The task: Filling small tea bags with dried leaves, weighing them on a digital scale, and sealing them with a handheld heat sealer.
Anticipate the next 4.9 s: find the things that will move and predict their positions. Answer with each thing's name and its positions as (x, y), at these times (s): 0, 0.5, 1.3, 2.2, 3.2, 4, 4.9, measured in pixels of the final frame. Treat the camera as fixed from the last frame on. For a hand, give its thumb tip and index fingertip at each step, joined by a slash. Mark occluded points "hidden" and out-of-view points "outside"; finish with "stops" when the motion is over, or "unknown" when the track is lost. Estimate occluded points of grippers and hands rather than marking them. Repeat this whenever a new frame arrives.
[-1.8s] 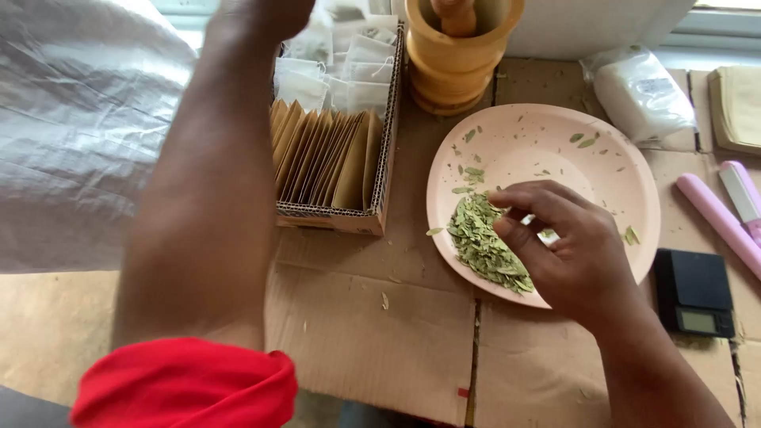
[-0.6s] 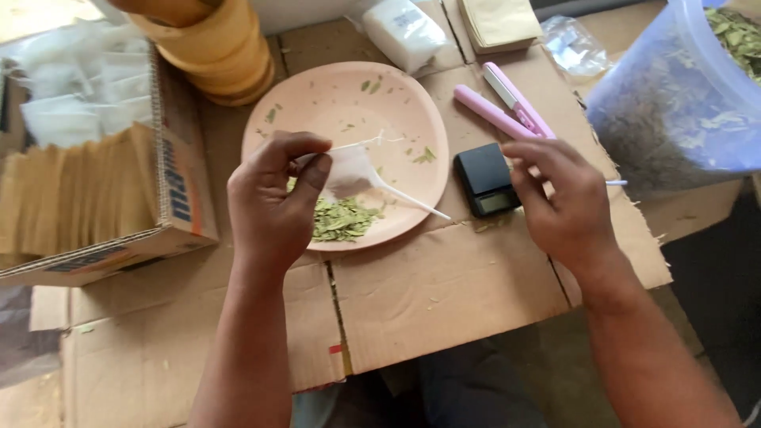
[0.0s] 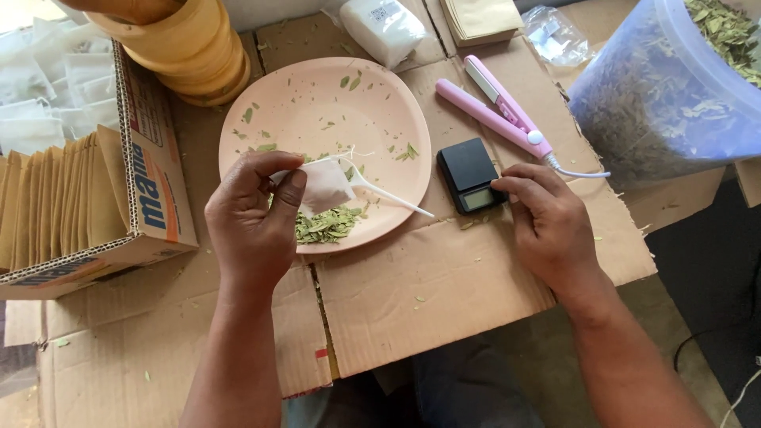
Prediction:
white drawstring tea bag: (323, 185) (324, 187) (334, 198) (451, 110) (463, 125) (463, 154) (462, 154)
left hand: (303, 171)/(300, 160) (304, 172)/(301, 161) (325, 184)/(316, 168) (296, 172)/(289, 159) stops
right hand: (518, 189)/(493, 182) (522, 185)/(495, 179) (351, 188)/(336, 151) (471, 87)/(473, 61) (476, 95)/(472, 69) (475, 125)/(465, 110) (519, 63)/(520, 41)

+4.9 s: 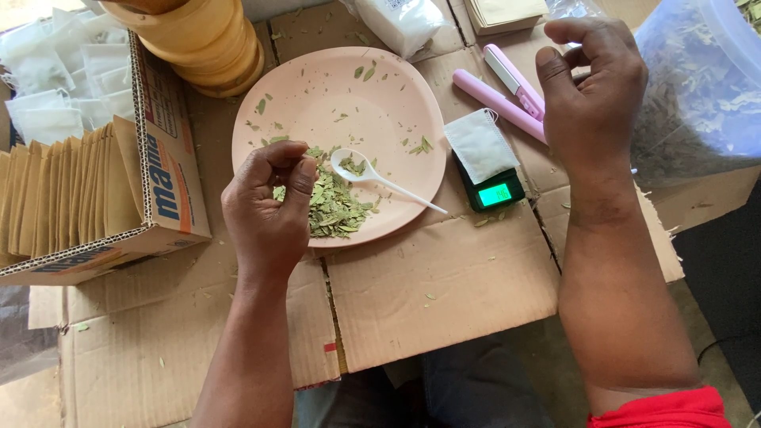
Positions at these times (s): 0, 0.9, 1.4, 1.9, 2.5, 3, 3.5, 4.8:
white drawstring tea bag: (480, 146) (480, 146) (481, 147) (472, 140) (288, 158) (271, 154) (272, 157) (299, 152)
white plastic spoon: (382, 180) (382, 180) (382, 180) (382, 180) (382, 180) (375, 171) (363, 143) (370, 134)
left hand: (310, 161)/(304, 148) (312, 162)/(308, 149) (309, 162)/(306, 149) (316, 164)/(313, 150) (306, 166)/(282, 126) (266, 147)/(270, 147) (254, 145)/(273, 168) (301, 172)/(271, 129)
right hand: (547, 49)/(548, 26) (492, 102)/(488, 78) (474, 105)/(466, 99) (481, 97)/(467, 85) (318, 123)/(303, 97) (395, 186)/(394, 171) (387, 156)/(380, 146) (386, 138)/(375, 123)

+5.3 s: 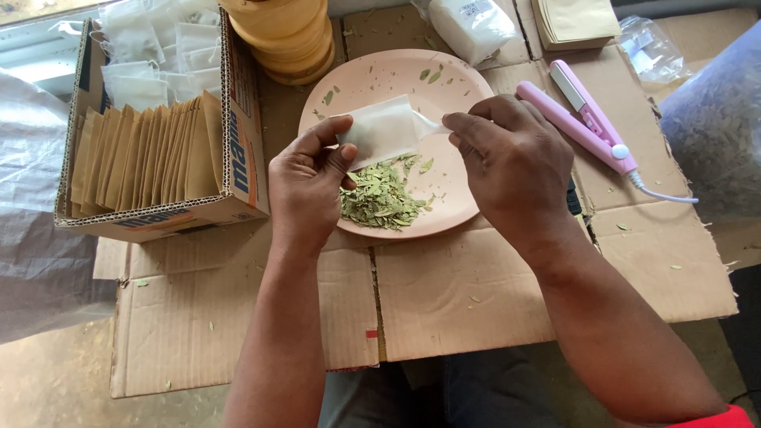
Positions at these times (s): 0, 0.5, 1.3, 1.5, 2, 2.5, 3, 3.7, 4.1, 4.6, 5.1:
white drawstring tea bag: (379, 132) (380, 142) (386, 135) (385, 147) (387, 144) (388, 145) (387, 145) (386, 147) (385, 150) (370, 135) (334, 112)
white plastic spoon: (436, 127) (423, 143) (428, 130) (424, 146) (425, 147) (425, 148) (427, 150) (424, 153) (421, 154) (420, 143) (438, 127)
left hand: (355, 147)/(349, 121) (346, 144)/(352, 124) (359, 153)/(361, 125) (357, 153)/(363, 126) (357, 151)/(362, 123) (357, 150)/(361, 122) (356, 150)/(360, 122) (352, 145)/(355, 121) (355, 144)/(357, 120) (336, 140)/(338, 115) (302, 132)/(301, 109)
right hand: (455, 134)/(448, 117) (439, 146)/(432, 132) (444, 133)/(437, 124) (436, 145)/(430, 134) (432, 150)/(428, 139) (432, 152)/(427, 140) (431, 151)/(429, 141) (430, 150)/(422, 145) (429, 151)/(420, 147) (435, 144)/(429, 136) (458, 132)/(456, 124)

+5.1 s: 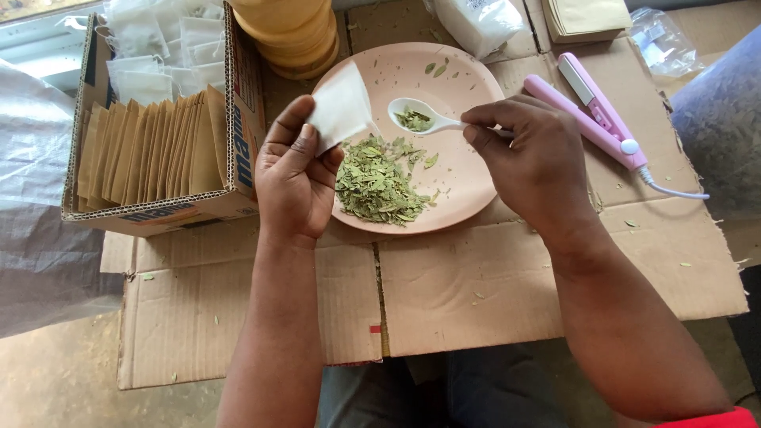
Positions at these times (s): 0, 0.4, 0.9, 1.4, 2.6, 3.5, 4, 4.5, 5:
white drawstring tea bag: (339, 107) (328, 95) (375, 114) (508, 118) (550, 147) stops
white plastic spoon: (445, 122) (441, 155) (443, 163) stops
left hand: (307, 128)/(306, 104) (325, 134)/(297, 94) (377, 147)/(356, 104) (397, 154)/(396, 134) (374, 142)/(376, 126) stops
right hand: (465, 128)/(463, 119) (455, 153)/(455, 154) (404, 114)/(403, 84) (540, 92)/(540, 86) (687, 32)/(689, 29) (666, 65)/(668, 52) (662, 66)/(663, 52) (649, 70)/(649, 58) (651, 70)/(652, 57)

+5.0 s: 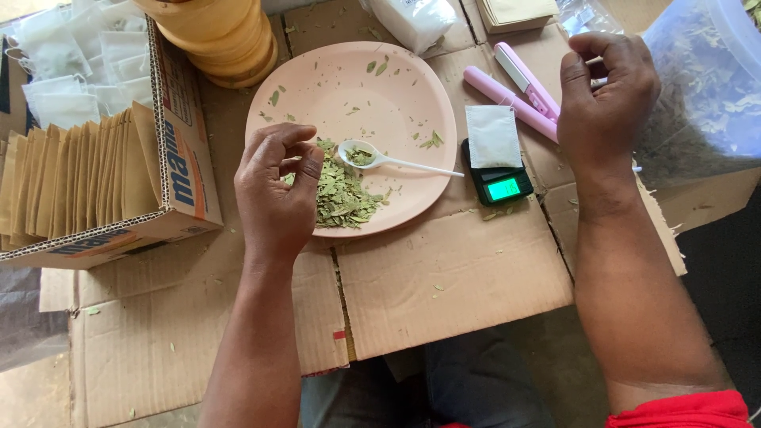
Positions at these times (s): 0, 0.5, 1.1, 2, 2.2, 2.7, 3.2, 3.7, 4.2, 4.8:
white drawstring tea bag: (492, 137) (492, 137) (492, 137) (492, 137) (492, 137) (489, 135) (332, 137) (311, 144) (310, 150) (330, 162)
white plastic spoon: (395, 160) (395, 160) (395, 160) (395, 160) (395, 160) (395, 160) (395, 160) (395, 160) (393, 143) (397, 118)
pink handheld heat sealer: (521, 97) (521, 97) (529, 84) (530, 84) (486, 86) stops
left hand: (315, 148)/(316, 134) (315, 149)/(316, 134) (317, 149)/(317, 136) (317, 149)/(318, 134) (317, 149)/(317, 134) (318, 149)/(317, 133) (341, 169)/(310, 116) (306, 144)/(296, 140) (304, 145)/(299, 140) (319, 154)/(322, 146)
right hand: (573, 54)/(573, 42) (554, 74)/(554, 58) (536, 96)/(546, 79) (543, 81)/(545, 65) (496, 89)/(498, 66) (484, 83)/(471, 80) (346, 96)/(318, 73) (385, 136)/(380, 120) (411, 148)/(406, 140) (421, 108)/(406, 103)

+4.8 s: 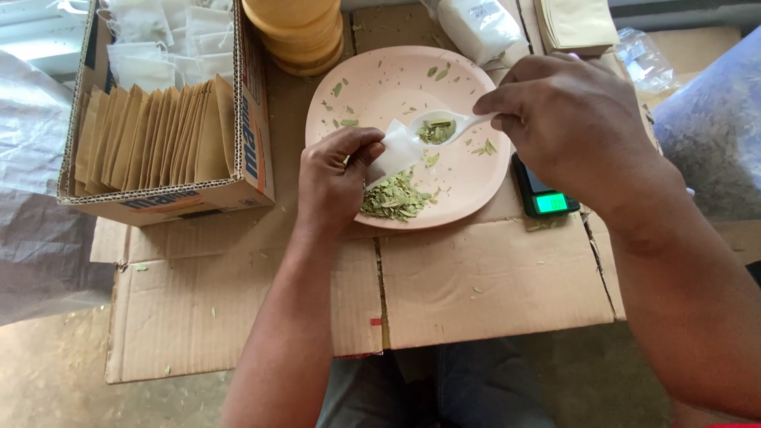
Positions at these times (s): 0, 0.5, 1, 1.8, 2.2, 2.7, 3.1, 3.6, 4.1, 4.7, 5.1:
white drawstring tea bag: (394, 153) (395, 153) (397, 151) (394, 152) (395, 152) (396, 152) (395, 151) (394, 151) (351, 116) (387, 125) (396, 116)
white plastic spoon: (465, 120) (459, 114) (460, 113) (460, 115) (461, 115) (461, 119) (461, 117) (459, 117) (452, 138) (418, 151) (418, 151)
left hand: (382, 145)/(386, 138) (384, 146)/(388, 139) (385, 146)/(388, 137) (384, 146)/(388, 137) (385, 146)/(387, 137) (384, 147)/(387, 136) (384, 146)/(386, 137) (383, 145)/(384, 133) (334, 119)/(338, 107) (371, 127)/(367, 117) (382, 136)/(373, 104)
right hand: (493, 112)/(477, 106) (481, 99)/(469, 99) (481, 98)/(471, 97) (481, 110)/(471, 99) (484, 112)/(474, 101) (486, 118)/(474, 106) (484, 119)/(472, 107) (487, 117)/(474, 106) (469, 144)/(463, 135) (399, 117)/(403, 100) (418, 102)/(415, 103)

